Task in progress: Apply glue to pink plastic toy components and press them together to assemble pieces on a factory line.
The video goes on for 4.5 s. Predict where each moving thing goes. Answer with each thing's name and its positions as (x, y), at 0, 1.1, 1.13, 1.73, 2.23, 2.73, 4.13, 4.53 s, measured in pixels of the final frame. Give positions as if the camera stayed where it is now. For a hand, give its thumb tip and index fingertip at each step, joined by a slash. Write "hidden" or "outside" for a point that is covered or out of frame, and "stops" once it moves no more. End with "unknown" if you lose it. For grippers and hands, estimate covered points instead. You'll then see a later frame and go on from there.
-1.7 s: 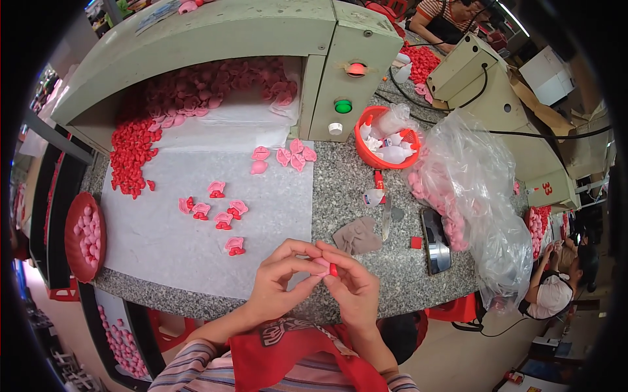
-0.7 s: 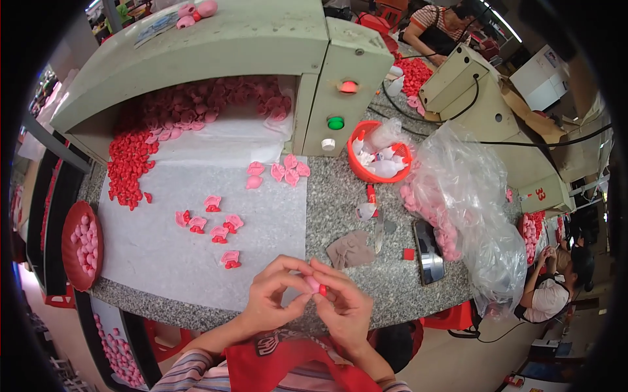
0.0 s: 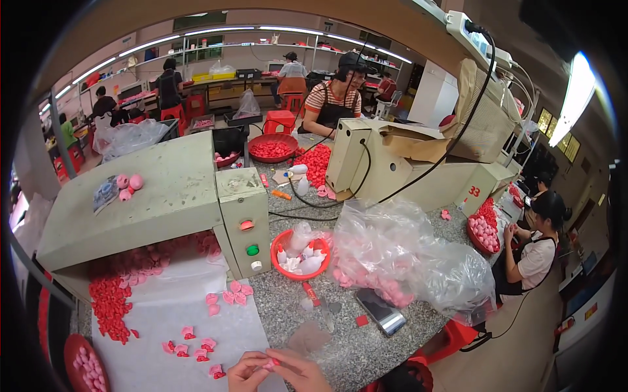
round pink toy with red feet: (271, 364) (266, 366) (266, 365) (263, 369) (267, 367) (268, 369) (283, 375) (285, 379)
gray-brown cloth: (308, 339) (308, 339) (308, 339) (285, 359) (296, 344) (300, 350) stops
small red square pad: (361, 320) (361, 320) (361, 320) (361, 320) (361, 320) (361, 320) (332, 339) (287, 373)
left hand: (267, 367)/(266, 359) (273, 375)/(258, 356) (272, 375)/(258, 355) (273, 377)/(262, 362) (277, 377)/(262, 361) (268, 375)/(267, 357) (297, 382)/(283, 366) (289, 381)/(281, 370)
right hand: (274, 366)/(270, 355) (281, 370)/(277, 363) (281, 369)/(278, 363) (291, 361)/(287, 352) (303, 349)/(300, 346) (372, 322)/(373, 317) (340, 340)/(344, 336) (298, 366)/(298, 364)

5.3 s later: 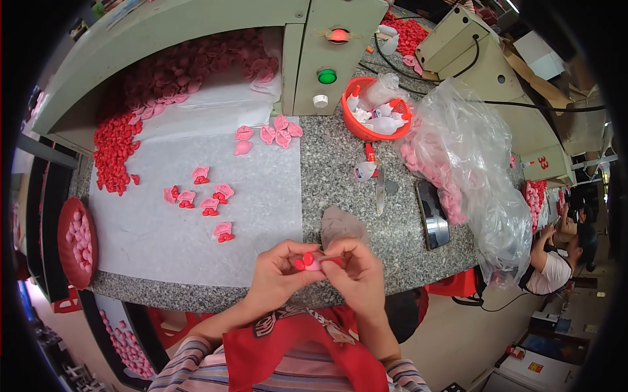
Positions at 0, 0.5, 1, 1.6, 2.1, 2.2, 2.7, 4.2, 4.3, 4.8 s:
small red square pad: (333, 261) (348, 237) (383, 219) (410, 204) stops
left hand: (317, 273)/(316, 247) (317, 274)/(324, 248) (305, 276)/(323, 251) (299, 270)/(316, 236) (306, 271)/(303, 242) (307, 273)/(303, 246) (306, 272)/(307, 248) (298, 255)/(296, 239) (299, 258)/(297, 240) (304, 267)/(301, 239)
right hand: (326, 264)/(330, 251) (349, 239)/(354, 233) (405, 214)/(407, 208) (347, 241)/(351, 230) (319, 267)/(323, 255) (319, 267)/(322, 254) (319, 266)/(322, 260) (307, 259)/(298, 229) (307, 258)/(300, 230) (308, 261)/(308, 233)

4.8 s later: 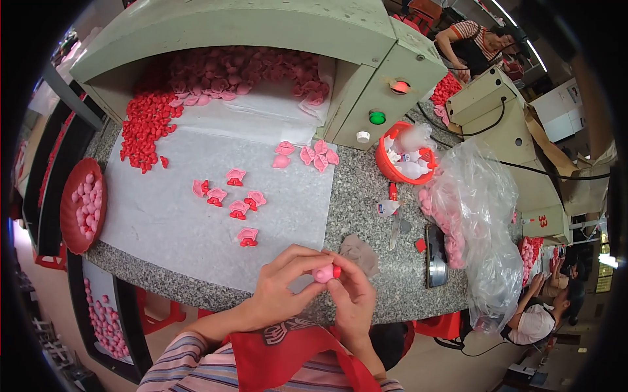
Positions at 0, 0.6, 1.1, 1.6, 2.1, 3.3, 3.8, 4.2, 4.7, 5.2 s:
round pink toy with red feet: (326, 272) (327, 279) (316, 265) (316, 260) (340, 279) (344, 272) (344, 274) (346, 277) (340, 269) (323, 269)
left hand: (324, 284)/(330, 259) (324, 286)/(331, 267) (306, 272)/(312, 249) (308, 265)/(315, 236) (336, 290)/(346, 265) (339, 280)/(354, 257) (334, 280)/(353, 262) (342, 284)/(357, 261) (333, 276)/(350, 259) (316, 269)/(318, 248)
right hand: (330, 280)/(334, 255) (324, 285)/(331, 266) (323, 270)/(320, 251) (328, 267)/(339, 245) (333, 294)/(353, 278) (347, 281)/(350, 253) (340, 281)/(348, 253) (356, 280)/(339, 257) (343, 275)/(335, 247) (334, 277)/(335, 270)

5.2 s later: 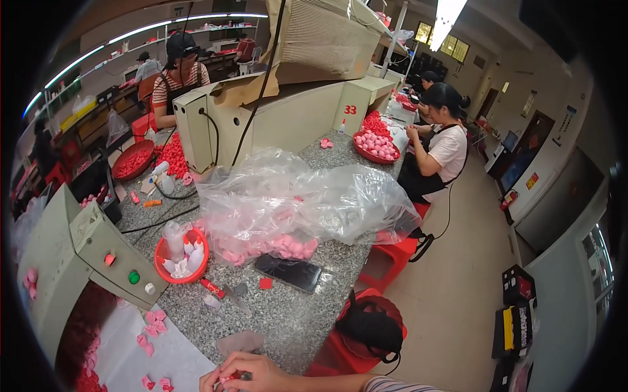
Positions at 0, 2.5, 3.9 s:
left hand: (231, 381)/(217, 370) outside (105, 327)/(95, 319)
right hand: (230, 382)/(227, 376) (225, 385)/(223, 380) (241, 372)/(236, 373)

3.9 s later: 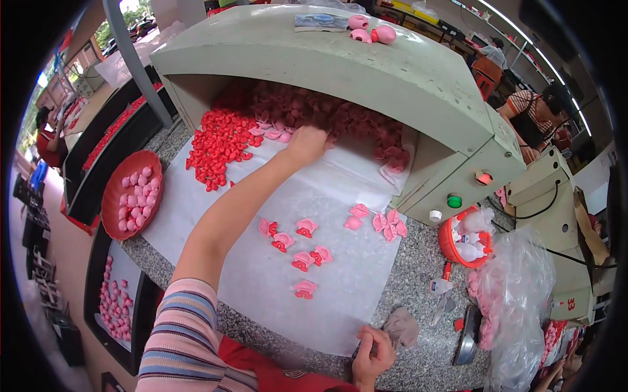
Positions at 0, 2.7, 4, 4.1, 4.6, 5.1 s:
pink toy half-shell with red feet: (306, 227) (306, 227) (310, 226) (309, 225) (313, 256) (363, 297)
left hand: (330, 145)/(332, 129) (299, 199)/(297, 202) (299, 213)/(298, 213) (298, 213)/(297, 214) (310, 236)/(315, 236) (348, 284)/(367, 277)

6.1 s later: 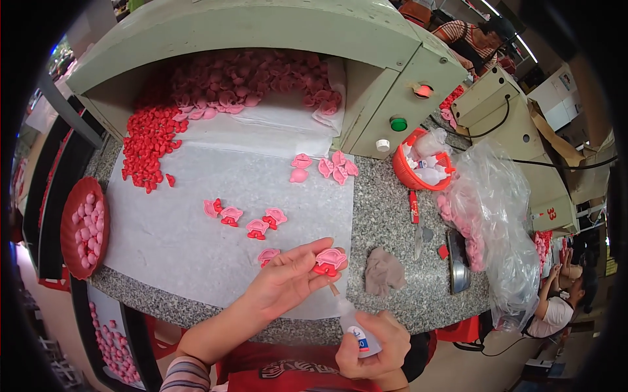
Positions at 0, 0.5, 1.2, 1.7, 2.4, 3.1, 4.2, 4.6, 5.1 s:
white glue bottle: (357, 331) (355, 326) (355, 325) (356, 325) (358, 325) (358, 323) (368, 317) stops
right hand: (347, 331)/(361, 313) (345, 324)/(358, 306) (344, 322)/(355, 304) (347, 322)/(356, 304) (347, 324)/(356, 304) (346, 322)/(358, 303) (355, 315)/(365, 297) stops

